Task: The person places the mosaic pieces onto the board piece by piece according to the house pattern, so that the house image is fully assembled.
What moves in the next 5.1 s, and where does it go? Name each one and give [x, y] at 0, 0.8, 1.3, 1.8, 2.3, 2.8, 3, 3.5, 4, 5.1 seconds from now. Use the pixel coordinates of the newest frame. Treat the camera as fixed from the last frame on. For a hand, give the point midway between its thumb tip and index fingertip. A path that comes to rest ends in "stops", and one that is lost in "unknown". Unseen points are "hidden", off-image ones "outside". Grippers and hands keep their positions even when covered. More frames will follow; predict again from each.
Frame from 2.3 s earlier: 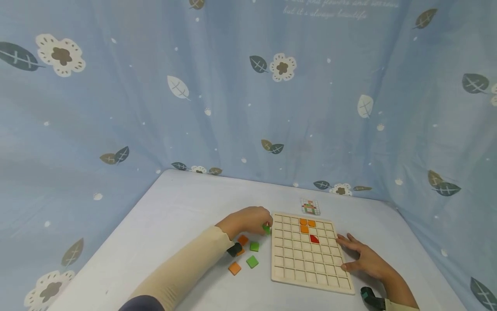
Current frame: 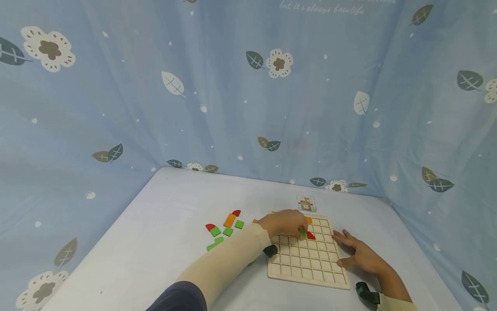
green square tile: [239, 225] [239, 225] [239, 225] [239, 225] [239, 225] [240, 226] [240, 226] [241, 224] [256, 221] [286, 227]
left hand: [303, 241] [299, 237] [276, 229] [258, 228] [245, 231] [238, 231] [237, 232] [240, 228] [256, 226] [287, 232]

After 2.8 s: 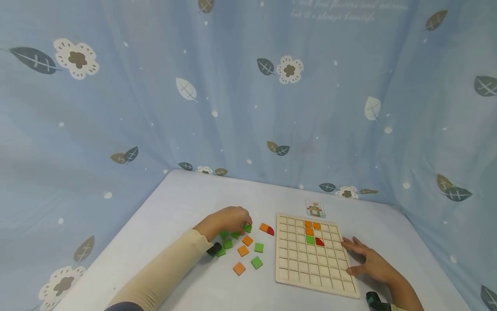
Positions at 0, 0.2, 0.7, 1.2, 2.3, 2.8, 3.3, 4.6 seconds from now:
green square tile: [248, 228] [248, 228] [249, 227] [264, 224] [294, 231] [300, 232] [302, 237] [301, 237]
left hand: [246, 234] [245, 234] [248, 231] [263, 229] [295, 236] [301, 238] [303, 241] [286, 234]

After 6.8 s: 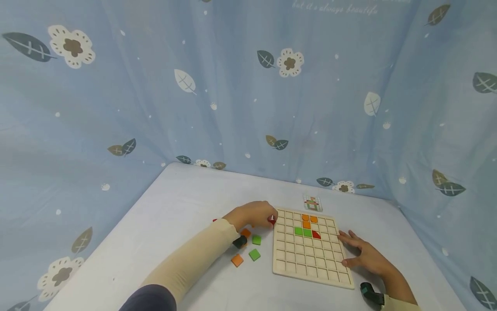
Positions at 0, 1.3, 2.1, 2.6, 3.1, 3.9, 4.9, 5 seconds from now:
red quarter-circle tile: [272, 221] [290, 225] [292, 226] [291, 228] stops
left hand: [272, 228] [290, 231] [292, 233] [293, 233] [283, 225] [245, 211] stops

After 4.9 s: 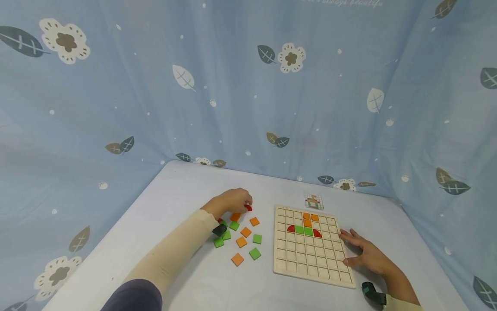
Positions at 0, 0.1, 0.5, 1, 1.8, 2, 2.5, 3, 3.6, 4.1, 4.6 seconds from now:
red quarter-circle tile: [248, 207] [248, 207] [258, 208] [272, 211] [297, 222] [301, 225] [312, 230] [320, 233] [328, 237] [329, 240] [330, 242]
left hand: [247, 210] [247, 211] [256, 212] [271, 216] [297, 227] [301, 230] [310, 237] [320, 241] [328, 245] [329, 247] [329, 250]

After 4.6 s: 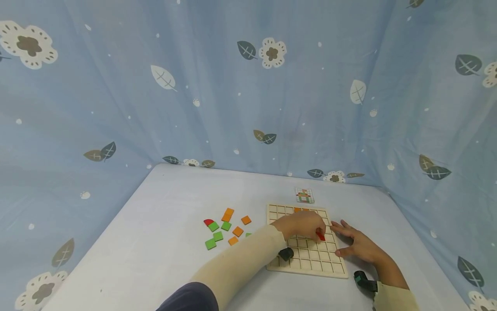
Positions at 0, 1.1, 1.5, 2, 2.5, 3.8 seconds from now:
orange square tile: [246, 220] [246, 220] [246, 220] [246, 220] [246, 219] [272, 220]
left hand: [320, 244] [291, 235] [265, 223] [249, 222] [243, 224] [274, 225]

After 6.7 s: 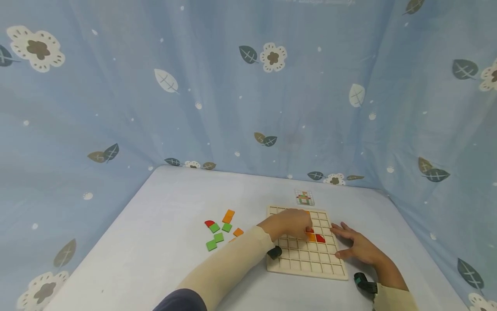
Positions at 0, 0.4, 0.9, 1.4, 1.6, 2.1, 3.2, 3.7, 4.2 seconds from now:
orange square tile: [238, 232] [238, 232] [238, 232] [238, 232] [238, 232] [239, 232] [262, 227] [278, 225] [290, 229]
left hand: [306, 241] [294, 236] [266, 231] [247, 231] [241, 234] [236, 236] [257, 231] [276, 230] [290, 235]

